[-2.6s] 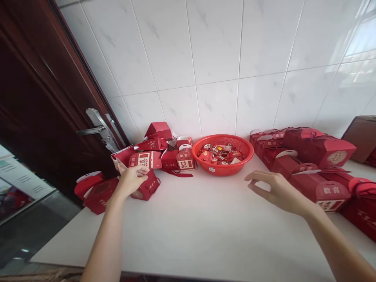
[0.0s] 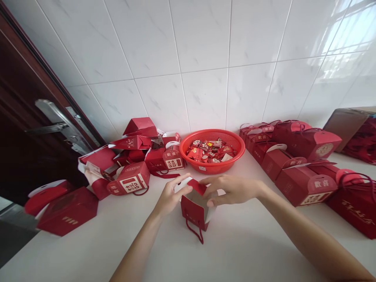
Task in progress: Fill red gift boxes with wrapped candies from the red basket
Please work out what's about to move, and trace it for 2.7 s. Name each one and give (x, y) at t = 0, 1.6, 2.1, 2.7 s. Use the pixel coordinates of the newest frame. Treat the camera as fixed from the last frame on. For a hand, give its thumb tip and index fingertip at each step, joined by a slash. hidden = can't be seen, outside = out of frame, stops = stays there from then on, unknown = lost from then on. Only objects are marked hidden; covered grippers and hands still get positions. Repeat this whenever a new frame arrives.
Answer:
small red gift box with cord handle: (197, 205) (209, 205) stops

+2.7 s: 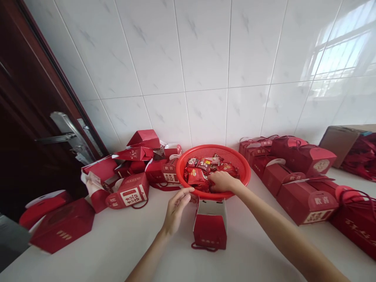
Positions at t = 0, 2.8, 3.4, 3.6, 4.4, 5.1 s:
handful of red wrapped candies: hidden (207, 172) (202, 165) (201, 168) stops
left hand: (190, 193)/(195, 191) (211, 193)/(214, 186) (209, 169)/(208, 168) (207, 162)/(202, 163) (211, 165)/(207, 161) (213, 164)/(207, 169)
right hand: (213, 188)/(211, 185) (216, 171)/(215, 170) (213, 157)/(213, 165) (210, 156)/(209, 164) (212, 159)/(213, 155) (212, 158)/(212, 158)

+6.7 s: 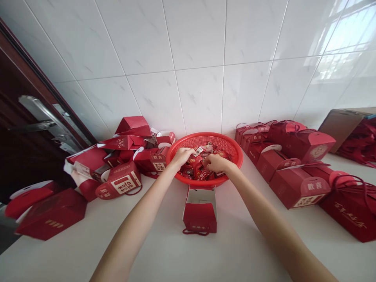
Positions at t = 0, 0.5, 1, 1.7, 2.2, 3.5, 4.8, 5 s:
left hand: (195, 152)/(194, 156) (194, 153)/(190, 156) (194, 151)/(196, 152) (198, 150)/(197, 154) (202, 149)/(198, 151) (197, 143)/(198, 146) (190, 141)/(190, 145) (190, 141)/(190, 145)
right hand: (208, 170)/(206, 170) (210, 175)/(199, 172) (209, 169)/(198, 173) (209, 153)/(202, 152) (209, 152)/(203, 146) (207, 145)/(208, 135) (206, 159)/(205, 151) (203, 163)/(202, 154)

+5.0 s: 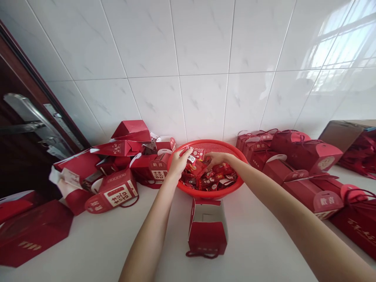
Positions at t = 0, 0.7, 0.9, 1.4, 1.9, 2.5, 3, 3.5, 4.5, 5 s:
left hand: (194, 148)/(193, 153) (189, 145)/(189, 148) (189, 146)/(189, 148) (194, 150)/(192, 155) (195, 148)/(196, 151) (201, 151)/(200, 149) (201, 150)/(201, 150) (200, 149)/(200, 149) (196, 147)/(195, 148) (194, 146)/(192, 146)
right hand: (206, 171)/(204, 162) (204, 144)/(204, 148) (205, 140)/(205, 148) (206, 150)/(205, 142) (200, 155)/(201, 150) (200, 158)/(199, 152) (201, 158)/(201, 153) (201, 160)/(202, 152) (203, 160)/(203, 150) (206, 172)/(204, 166)

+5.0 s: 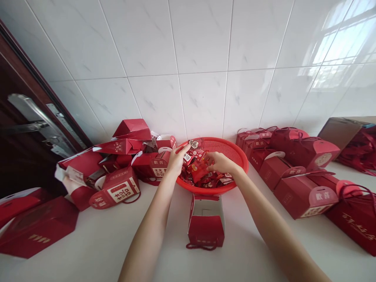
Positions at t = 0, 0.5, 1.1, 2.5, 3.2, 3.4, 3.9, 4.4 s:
right hand: (205, 169)/(203, 164) (211, 171)/(203, 170) (211, 176)/(194, 173) (208, 180)/(202, 179) (207, 172)/(203, 173) (209, 171)/(207, 173) (208, 156)/(211, 161) (211, 149)/(210, 139)

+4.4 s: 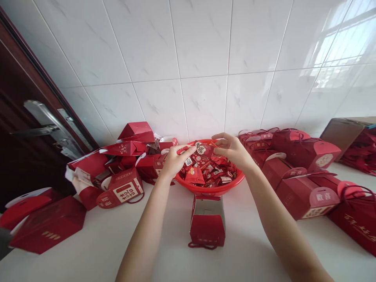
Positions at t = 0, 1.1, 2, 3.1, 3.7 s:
handful of red wrapped candies: (196, 155) (185, 179) (185, 181) (196, 174) (192, 175)
left hand: (197, 147)/(196, 150) (190, 172)/(183, 180) (196, 175)/(193, 180) (208, 161)/(206, 177) (202, 169)/(203, 179)
right hand: (212, 150)/(212, 141) (194, 185)/(202, 179) (197, 198)/(198, 189) (197, 184)/(199, 181) (206, 201)/(208, 200)

